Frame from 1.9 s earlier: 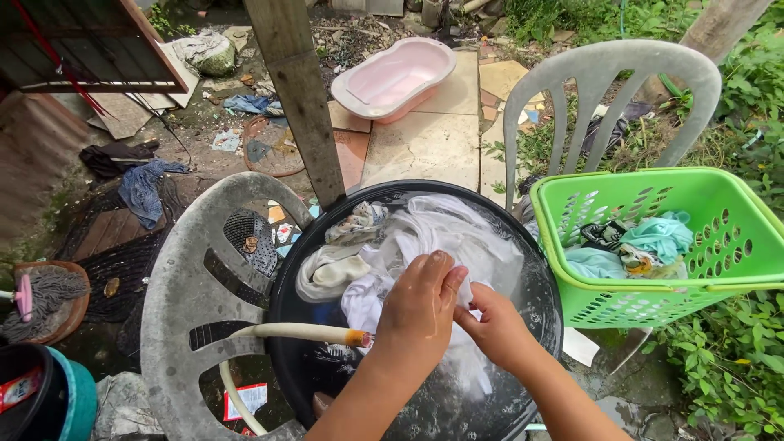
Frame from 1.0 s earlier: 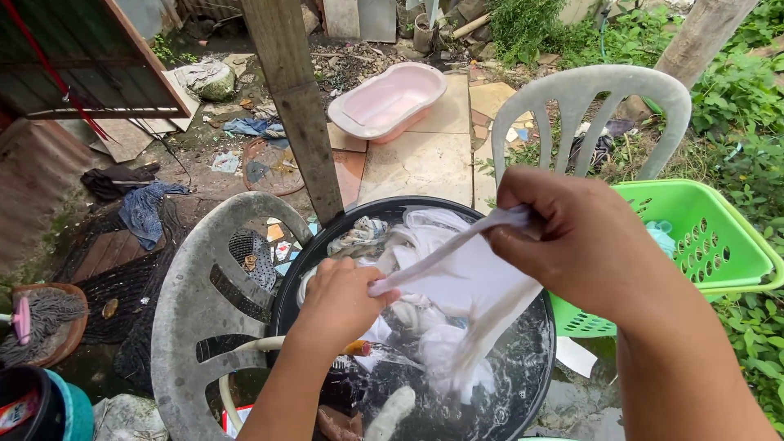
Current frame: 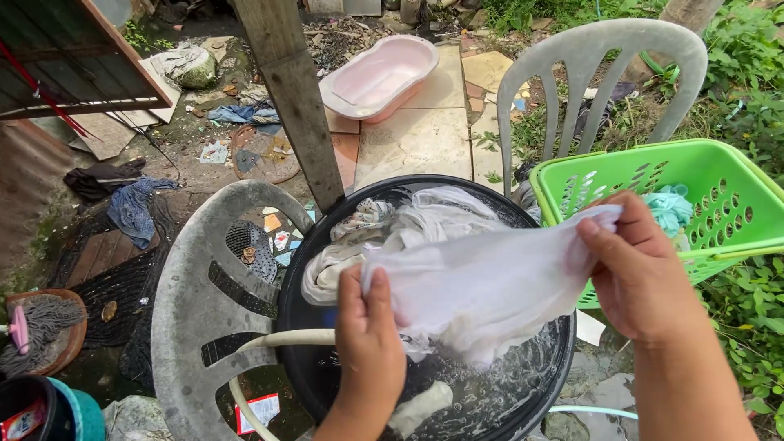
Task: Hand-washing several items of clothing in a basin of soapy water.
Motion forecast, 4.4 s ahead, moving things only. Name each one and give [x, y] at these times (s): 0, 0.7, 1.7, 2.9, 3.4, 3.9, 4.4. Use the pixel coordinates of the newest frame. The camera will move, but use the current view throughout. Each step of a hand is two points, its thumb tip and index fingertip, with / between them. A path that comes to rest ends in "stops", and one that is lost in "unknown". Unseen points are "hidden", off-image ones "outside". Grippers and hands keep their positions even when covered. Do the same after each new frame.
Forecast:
thin white garment: [484, 288] [452, 330] [488, 319] [452, 292] [622, 220] [581, 220] [585, 236]
small white cloth: [456, 214] [456, 214] [456, 214] [456, 214] [456, 214] [456, 214] [482, 247]
left hand: [383, 279]/[390, 279] [459, 373]/[437, 334] [431, 307]/[431, 278] [434, 285]/[435, 284] [534, 340]/[510, 277] [459, 343]/[445, 334] [443, 327]/[435, 318]
right hand: [583, 224]/[584, 220] [451, 336]/[459, 342] [485, 281]/[453, 300] [441, 291]/[464, 303] [630, 170]/[651, 147] [553, 234]/[578, 203] [452, 295]/[462, 284]

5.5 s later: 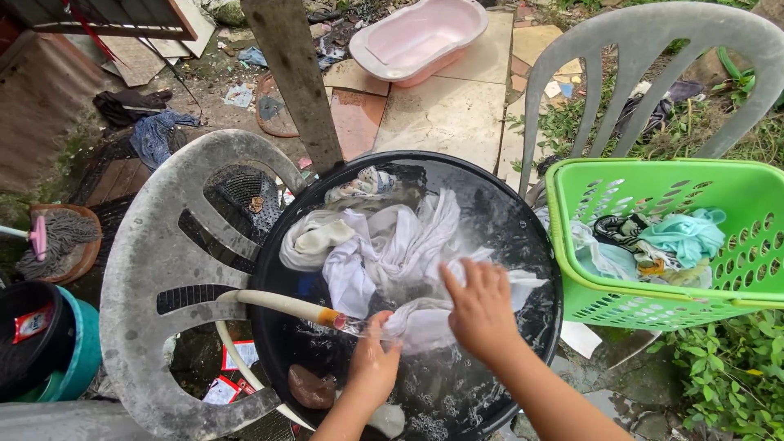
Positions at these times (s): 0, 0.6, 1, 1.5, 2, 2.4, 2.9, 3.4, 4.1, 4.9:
small white cloth: [443, 316] [416, 329] [462, 353] [412, 311] [506, 318] [670, 219] [613, 227] stops
white garment: [423, 239] [423, 239] [423, 239] [423, 239] [423, 239] [423, 239] [427, 237] [426, 280] [437, 314] [437, 345]
left hand: [399, 341]/[386, 318] [431, 347]/[427, 317] [471, 352]/[474, 307] [424, 301]/[424, 294] [494, 305]/[491, 280] [470, 352]/[459, 320] [406, 327]/[399, 311] [406, 290]/[418, 293] [347, 311]/[351, 316] [398, 379]/[387, 334]
right hand: [462, 307]/[444, 262] [449, 314]/[416, 307] [488, 277]/[453, 299] [434, 292]/[452, 311] [522, 256]/[537, 282] [648, 237]/[709, 212] [425, 279]/[408, 253] [389, 300]/[413, 302] [480, 292]/[508, 288] [446, 369]/[446, 365]

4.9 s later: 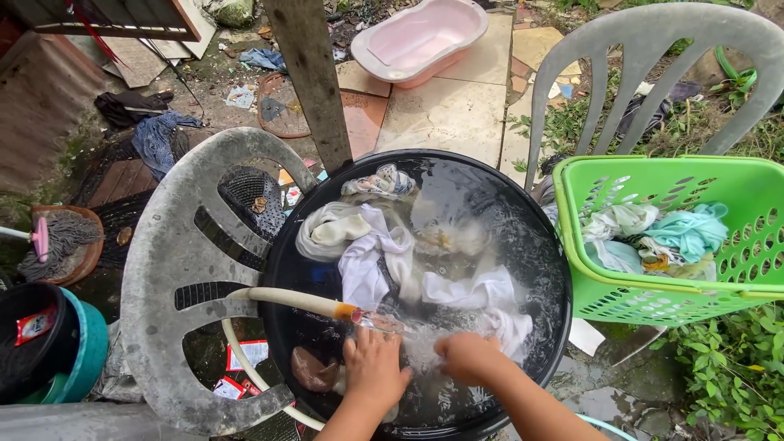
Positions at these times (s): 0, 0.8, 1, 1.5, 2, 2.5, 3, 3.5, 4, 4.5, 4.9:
white garment: [447, 341] [497, 360] [440, 334] [457, 330] [475, 326] [665, 233] [634, 214] stops
small lavender-white garment: [468, 290] [468, 290] [468, 290] [468, 290] [468, 290] [468, 290] [469, 279] [458, 319] [446, 311] [424, 324] [454, 322]
left hand: [407, 377]/[394, 332] [489, 367]/[491, 328] [414, 304]/[426, 290] [441, 283]/[462, 298] [486, 313]/[495, 322] [466, 296]/[462, 285] [433, 311]/[432, 308] [425, 296]/[446, 307] [399, 313]/[389, 313] [413, 368]/[403, 341] [417, 341]/[410, 312]
right hand: [453, 366]/[452, 362] [499, 290]/[463, 313] [465, 298]/[460, 314] [427, 365]/[444, 358] [479, 339]/[508, 339] [695, 236]/[714, 232] [475, 318]/[475, 317] [402, 305]/[419, 321] [484, 273]/[502, 284] [436, 356]/[434, 347] [493, 283]/[494, 298]

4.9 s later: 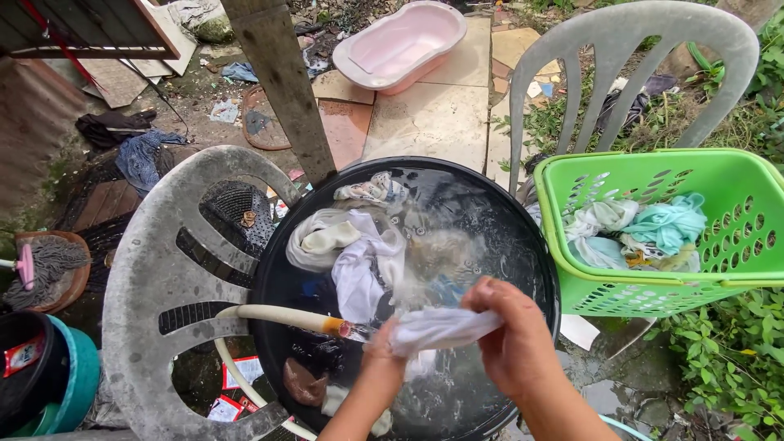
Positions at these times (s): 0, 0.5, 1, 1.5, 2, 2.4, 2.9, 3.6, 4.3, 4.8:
small lavender-white garment: [441, 330] [447, 346] [509, 306] [567, 269] [586, 233] stops
white and blue garment: [448, 292] [448, 292] [448, 292] [448, 292] [448, 292] [463, 305] [411, 335] [422, 331] [413, 347] [440, 347]
left hand: [409, 348]/[401, 320] [449, 343]/[447, 331] [433, 315]/[450, 317] [497, 325]/[471, 276] [420, 333]/[413, 326] [402, 338]/[404, 333] [412, 323]/[420, 327] [363, 334]/[343, 338] [422, 384]/[394, 333] [448, 365]/[437, 330]
right hand: [477, 289]/[479, 303] [466, 290]/[455, 307] [409, 341]/[438, 344] [622, 203]/[624, 223] [475, 270]/[474, 254] [458, 330]/[455, 329] [400, 327]/[408, 340] [479, 285]/[489, 294] [405, 332]/[400, 332] [458, 294]/[431, 317]

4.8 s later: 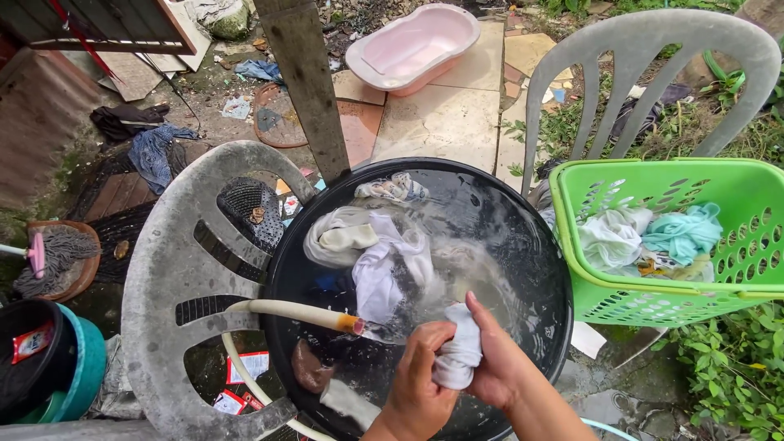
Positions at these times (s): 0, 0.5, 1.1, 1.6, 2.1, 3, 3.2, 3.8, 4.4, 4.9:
white and blue garment: [457, 348] [445, 313] [461, 307] [464, 305] [654, 229] [643, 233] stops
cream white sock: [349, 403] [349, 403] [349, 403] [349, 403] [337, 400] [432, 354] [426, 350] [425, 364] [429, 365] [433, 365]
left hand: [460, 366]/[451, 331] [432, 313]/[426, 300] [425, 285]/[423, 268] [439, 287]/[435, 271] [426, 387]/[410, 362] [422, 358]/[414, 343] [414, 357]/[411, 355] [409, 355]/[407, 361] [405, 412]/[404, 393] [409, 368]/[416, 367]
right hand: [471, 296]/[442, 318] [446, 293]/[442, 311] [439, 289]/[443, 309] [437, 289]/[455, 311] [701, 219]/[668, 201] [442, 326]/[443, 338] [444, 325]/[444, 341] [432, 350]/[436, 349] [438, 412]/[423, 386] [436, 346]/[433, 357]

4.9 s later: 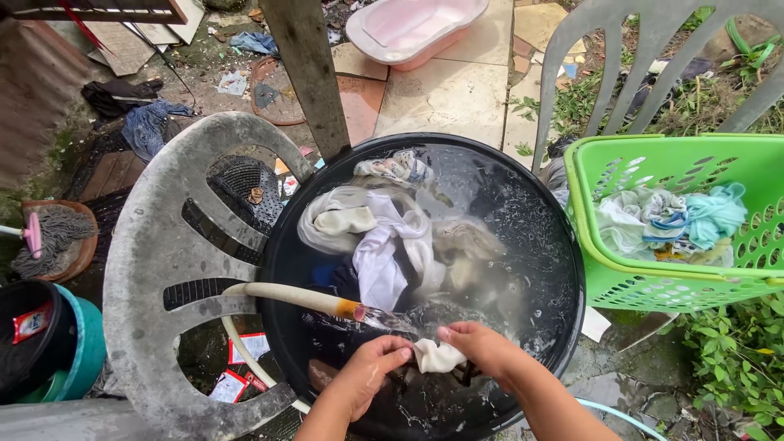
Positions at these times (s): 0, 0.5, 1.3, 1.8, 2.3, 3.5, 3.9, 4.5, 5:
cream white sock: [437, 356] [454, 325] [519, 211] stops
beige and black striped garment: [435, 380] [422, 358] [418, 345] [470, 319] [487, 359] [510, 274] [677, 219] [647, 210] [647, 210]
brown sock: [322, 375] [322, 375] [322, 375] [322, 375] [322, 375] [322, 375] [355, 386] [443, 301] [422, 320]
left hand: [410, 353]/[417, 353] [384, 338]/[385, 330] [414, 360]/[388, 316] [454, 352]/[437, 295] [492, 400]/[525, 330] [448, 347]/[423, 297] [346, 374]/[340, 357] [440, 305]/[436, 296] [407, 322]/[408, 321]
right hand: [438, 331]/[435, 342] [467, 321]/[468, 326] [423, 332]/[435, 327] [537, 289]/[524, 289] [491, 251]/[467, 266] [563, 226]/[560, 237] [755, 252]/[714, 253] [457, 300]/[446, 294] [444, 320]/[446, 316]

